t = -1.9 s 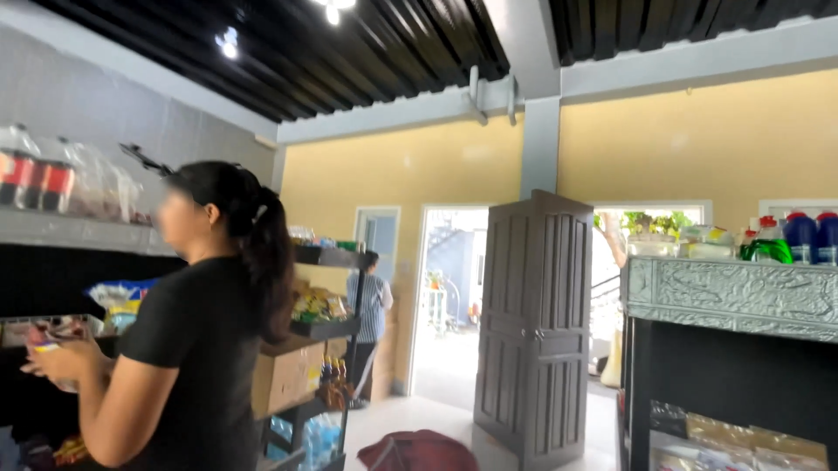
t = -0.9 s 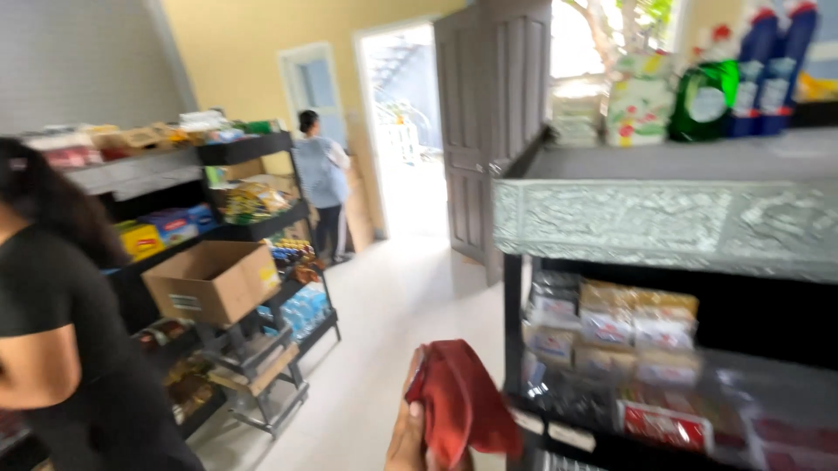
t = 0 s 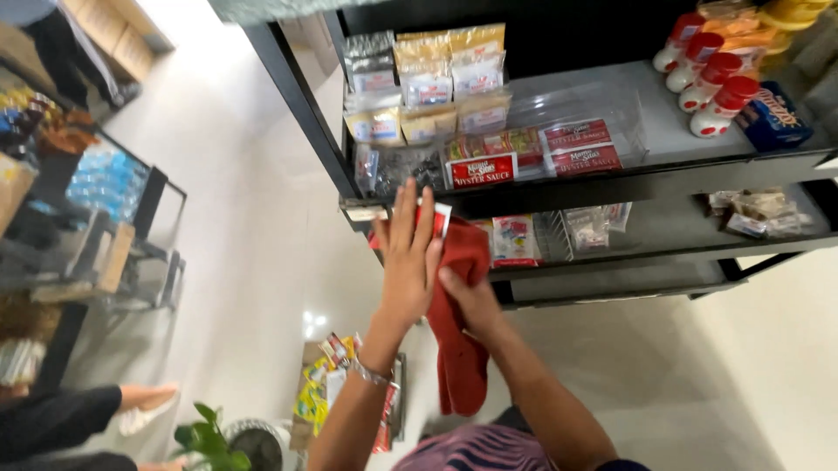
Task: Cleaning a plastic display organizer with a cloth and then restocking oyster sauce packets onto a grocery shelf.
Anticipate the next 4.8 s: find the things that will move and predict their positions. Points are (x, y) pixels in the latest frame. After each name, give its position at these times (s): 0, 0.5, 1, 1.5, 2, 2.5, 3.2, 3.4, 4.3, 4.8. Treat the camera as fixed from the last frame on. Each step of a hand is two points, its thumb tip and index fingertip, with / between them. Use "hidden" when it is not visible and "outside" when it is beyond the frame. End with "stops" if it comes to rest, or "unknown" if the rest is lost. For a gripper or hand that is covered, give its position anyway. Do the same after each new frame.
red cloth: (458, 307) (541, 264) (507, 299) (419, 249) (417, 224) (428, 226) (468, 223) (470, 249) (394, 350) (397, 378)
red oyster sauce packet: (435, 220) (477, 208) (497, 252) (484, 195) (481, 169) (479, 174) (475, 170) (472, 163) stops
left hand: (437, 235)/(418, 187) (473, 196)/(476, 193) (498, 235)/(490, 233) (444, 203)/(434, 199) (461, 176)/(457, 152) (460, 174)/(451, 163) (446, 187)/(434, 178) (430, 222)/(426, 220) (372, 411)/(366, 416) (358, 397)/(345, 395)
right hand: (445, 271)/(448, 243) (509, 231)/(500, 233) (510, 229)/(501, 250) (519, 187)/(513, 180) (506, 168)/(503, 158) (492, 175)/(494, 158) (485, 181)/(488, 159) (454, 267)/(448, 220) (395, 331)/(391, 320) (397, 361)/(394, 354)

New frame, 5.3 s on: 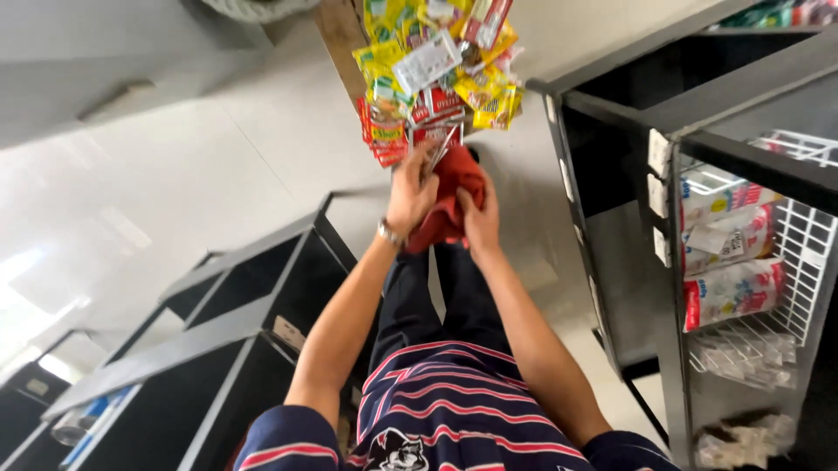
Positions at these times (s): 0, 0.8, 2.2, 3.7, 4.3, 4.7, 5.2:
red cloth: (449, 196) outside outside outside outside outside outside
red oyster sauce packet: (440, 149) (653, 446) outside outside outside outside outside
left hand: (432, 180)/(432, 150) outside outside outside outside outside outside
right hand: (460, 191)/(471, 167) outside outside outside outside outside outside

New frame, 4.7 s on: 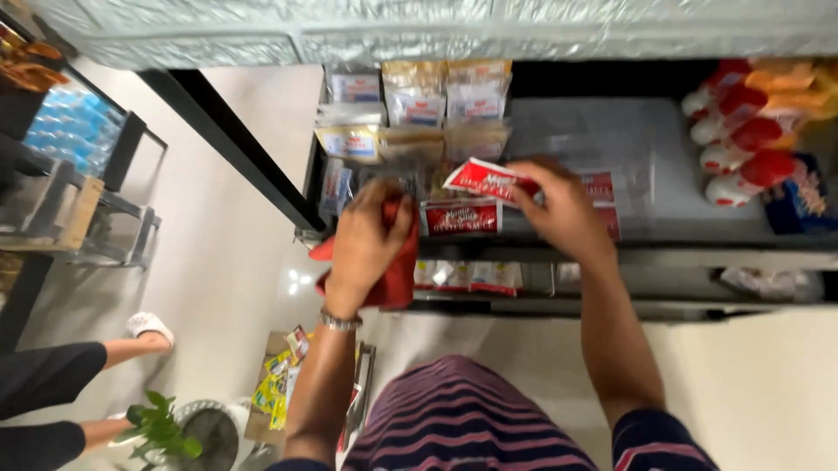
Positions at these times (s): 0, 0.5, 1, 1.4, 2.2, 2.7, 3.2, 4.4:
red cloth: (380, 259) (353, 261) (334, 274) (345, 260) (340, 259) (358, 264) (362, 263) (418, 307)
red oyster sauce packet: (491, 179) (458, 216) (450, 215) (454, 220) (448, 226) (451, 219) (445, 221) (451, 232)
left hand: (408, 203)/(398, 189) (441, 218)/(437, 191) (410, 218)/(416, 206) (431, 218)/(433, 213) (424, 214)/(423, 218) (419, 223)/(424, 202) (428, 220)/(427, 205) (370, 271)/(382, 260)
right hand: (508, 189)/(509, 168) (478, 218)/(470, 201) (474, 221)/(469, 204) (470, 237)/(462, 214) (460, 238)/(456, 215) (455, 228)/(455, 203) (462, 226)/(461, 199) (389, 348)/(386, 303)

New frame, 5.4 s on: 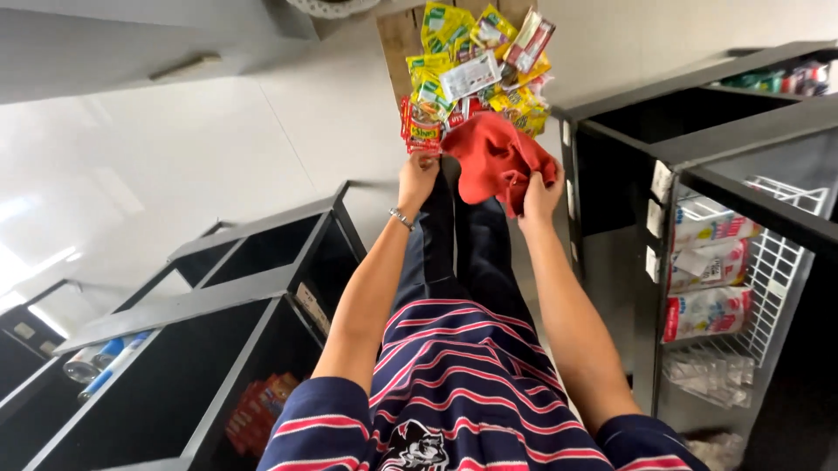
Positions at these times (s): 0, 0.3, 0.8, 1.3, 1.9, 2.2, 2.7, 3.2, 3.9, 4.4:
red cloth: (498, 160) (498, 201) (475, 192) (490, 179) (495, 173) (495, 167) (500, 159) (526, 142) (648, 337) (652, 265)
red oyster sauce packet: hidden (457, 123) (457, 123) (446, 123) (457, 70) (450, 69) (442, 126) (472, 242) outside hidden
red oyster sauce packet: hidden (466, 76) (466, 76) (466, 76) (466, 76) (468, 75) (468, 127) (490, 203) hidden outside
left hand: (437, 161)/(431, 156) (452, 162)/(452, 164) (456, 156)/(455, 155) (442, 135)/(442, 148) (468, 91)/(442, 89) (458, 92)/(440, 89) (461, 162)/(459, 158) (480, 193)/(479, 190) (531, 260)/(520, 228) (614, 304)/(654, 233)
right hand: (537, 173)/(553, 156) (532, 198)/(522, 185) (477, 182)/(475, 170) (501, 185)/(498, 176) (503, 176)/(502, 166) (508, 167)/(504, 157) (495, 177)/(511, 154) (493, 184)/(505, 147) (624, 358)/(656, 255) (581, 286)/(590, 230)

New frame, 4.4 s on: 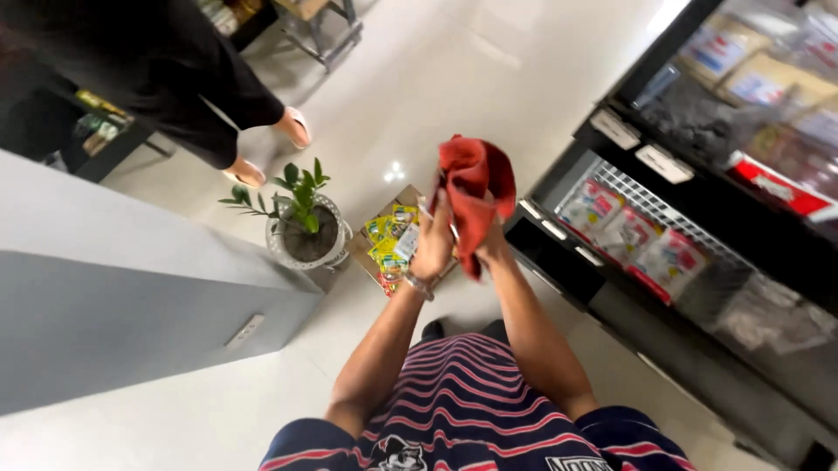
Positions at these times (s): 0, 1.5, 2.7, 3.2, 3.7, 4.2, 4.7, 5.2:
red cloth: (474, 194) (611, 243) (556, 254) (591, 258) (654, 274) (693, 289) (668, 307) (643, 290)
red oyster sauce packet: hidden (589, 183) (543, 157) (535, 164) (621, 216) (628, 212) (637, 199) (647, 186)
red oyster sauce packet: (433, 194) (553, 211) (547, 188) (530, 173) (639, 227) (633, 224) (679, 228) (651, 245)
left hand: (439, 193)/(444, 175) (565, 188)/(590, 170) (567, 174)/(575, 175) (554, 180)/(561, 158) (647, 240)/(654, 229) (664, 243)/(669, 226) (695, 281)/(735, 225) (653, 172)/(647, 155)
right hand: (453, 215)/(450, 203) (612, 226)/(614, 213) (564, 240)/(573, 223) (590, 252)/(614, 235) (610, 284)/(644, 254) (719, 266)/(764, 242) (684, 261)/(702, 230) (691, 238)/(715, 215)

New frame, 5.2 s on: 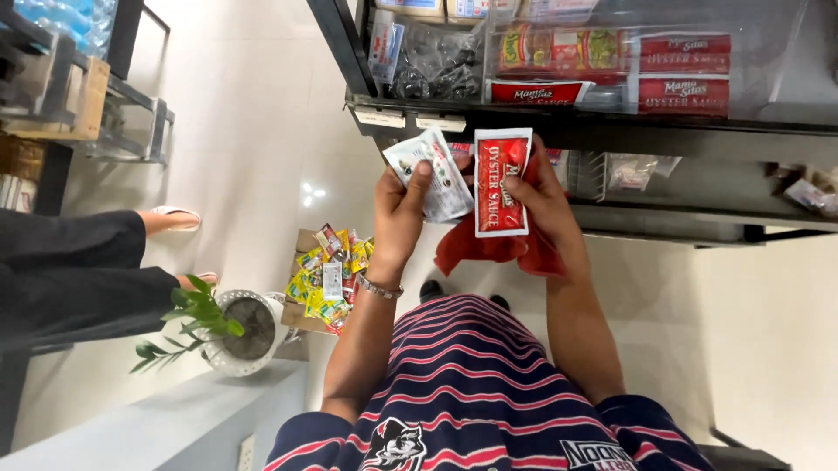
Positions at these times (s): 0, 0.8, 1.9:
red cloth: (504, 245) (513, 200) (542, 229)
red oyster sauce packet: (429, 174) (422, 140) (515, 196)
red oyster sauce packet: (501, 182) (494, 147) (553, 199)
left hand: (421, 165)/(413, 144) (423, 134)/(435, 120) (514, 216)/(525, 177)
right hand: (509, 179)/(520, 141) (505, 146)/(519, 119) (508, 173)/(480, 158)

